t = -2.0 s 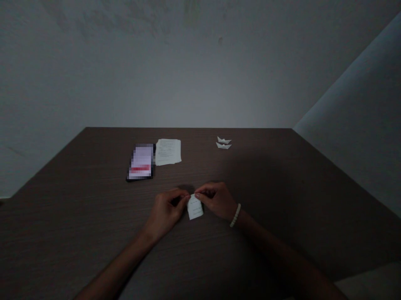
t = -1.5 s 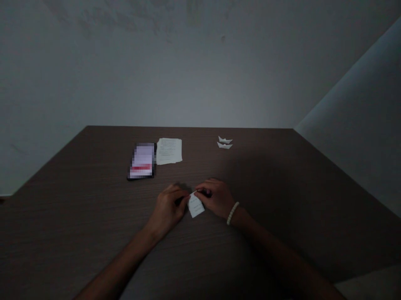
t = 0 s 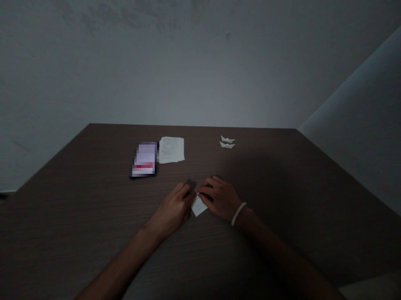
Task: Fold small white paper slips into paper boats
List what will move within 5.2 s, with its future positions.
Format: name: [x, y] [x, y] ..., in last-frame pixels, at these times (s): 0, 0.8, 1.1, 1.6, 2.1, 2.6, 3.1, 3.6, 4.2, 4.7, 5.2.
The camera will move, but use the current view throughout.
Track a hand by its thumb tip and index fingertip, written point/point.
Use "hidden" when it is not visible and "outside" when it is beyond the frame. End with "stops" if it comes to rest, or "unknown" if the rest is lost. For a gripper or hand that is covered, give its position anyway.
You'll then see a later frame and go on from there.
right hand: [200, 195]/[198, 194] [201, 196]/[200, 195] [201, 197]/[200, 198] [202, 197]/[201, 197] [205, 200]/[202, 200] [206, 200]/[202, 199] [208, 204]/[204, 204] [214, 211]/[207, 210] [204, 202]/[200, 198] [210, 209]/[205, 207] [216, 217]/[210, 216]

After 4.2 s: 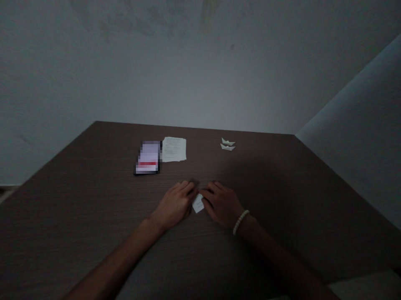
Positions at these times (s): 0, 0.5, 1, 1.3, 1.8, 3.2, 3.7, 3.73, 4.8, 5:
small white paper slip: [198, 202] [199, 202] [200, 202] [199, 202] [204, 198] stops
left hand: [191, 199]/[196, 196] [191, 199]/[197, 194] [191, 200]/[197, 193] [191, 200]/[197, 193] [196, 204]/[197, 205] [196, 203]/[197, 205] [196, 204]/[196, 205] [196, 204]/[196, 205] [197, 208]/[198, 209] [197, 212]/[199, 210]
right hand: [204, 200]/[201, 196] [209, 207]/[205, 205] [215, 215]/[209, 213] [209, 206]/[206, 204] [206, 189]/[207, 189] [213, 186]/[212, 187] [203, 190]/[205, 187] [202, 190]/[205, 187] [206, 190]/[206, 192] [206, 190]/[207, 192]

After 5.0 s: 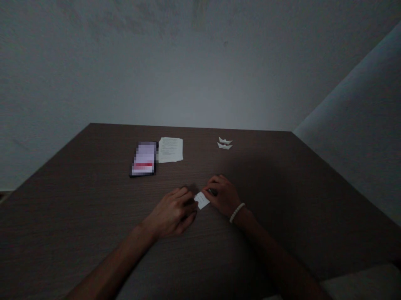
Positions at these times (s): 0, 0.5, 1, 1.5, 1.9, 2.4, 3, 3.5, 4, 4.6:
small white paper slip: [202, 199] [203, 198] [203, 198] [204, 197] [205, 195] [204, 194] [204, 193] [198, 185] [201, 189] [202, 194]
left hand: [195, 213]/[197, 211] [195, 212]/[196, 210] [195, 211]/[194, 210] [199, 212]/[196, 207] [199, 206]/[198, 200] [202, 208]/[197, 201] [200, 204]/[197, 203] [191, 192]/[192, 195] [191, 195]/[195, 183] [191, 204]/[194, 202]
right hand: [203, 190]/[204, 192] [199, 191]/[204, 190] [198, 192]/[204, 189] [209, 183]/[211, 183] [211, 180]/[210, 184] [208, 184]/[205, 185] [208, 183]/[205, 184] [210, 180]/[206, 180] [208, 186]/[206, 179] [211, 184]/[209, 177]

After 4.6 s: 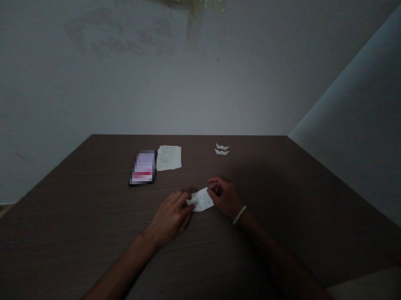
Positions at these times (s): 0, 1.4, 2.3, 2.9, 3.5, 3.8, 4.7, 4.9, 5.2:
left hand: [190, 211]/[194, 209] [189, 217]/[195, 217] [190, 217]/[195, 217] [190, 216]/[195, 216] [189, 216]/[194, 217] [190, 214]/[195, 214] [191, 202]/[188, 206] [192, 201]/[190, 205] [192, 200]/[191, 204]
right hand: [209, 190]/[208, 183] [204, 208]/[200, 198] [205, 208]/[200, 197] [205, 208]/[200, 198] [204, 209]/[200, 198] [204, 209]/[200, 198] [200, 210]/[200, 201] stops

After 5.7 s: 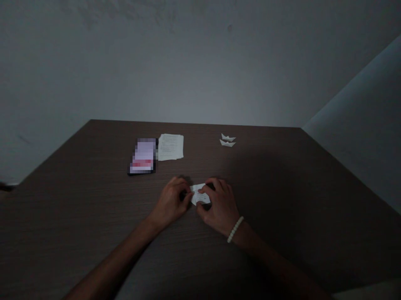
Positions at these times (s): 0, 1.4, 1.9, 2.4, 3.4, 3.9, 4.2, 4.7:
left hand: [191, 193]/[191, 196] [190, 193]/[190, 196] [190, 192]/[189, 196] [190, 193]/[190, 195] [192, 200]/[189, 194] [187, 196]/[187, 192] [184, 194]/[185, 190] [181, 192]/[182, 192]

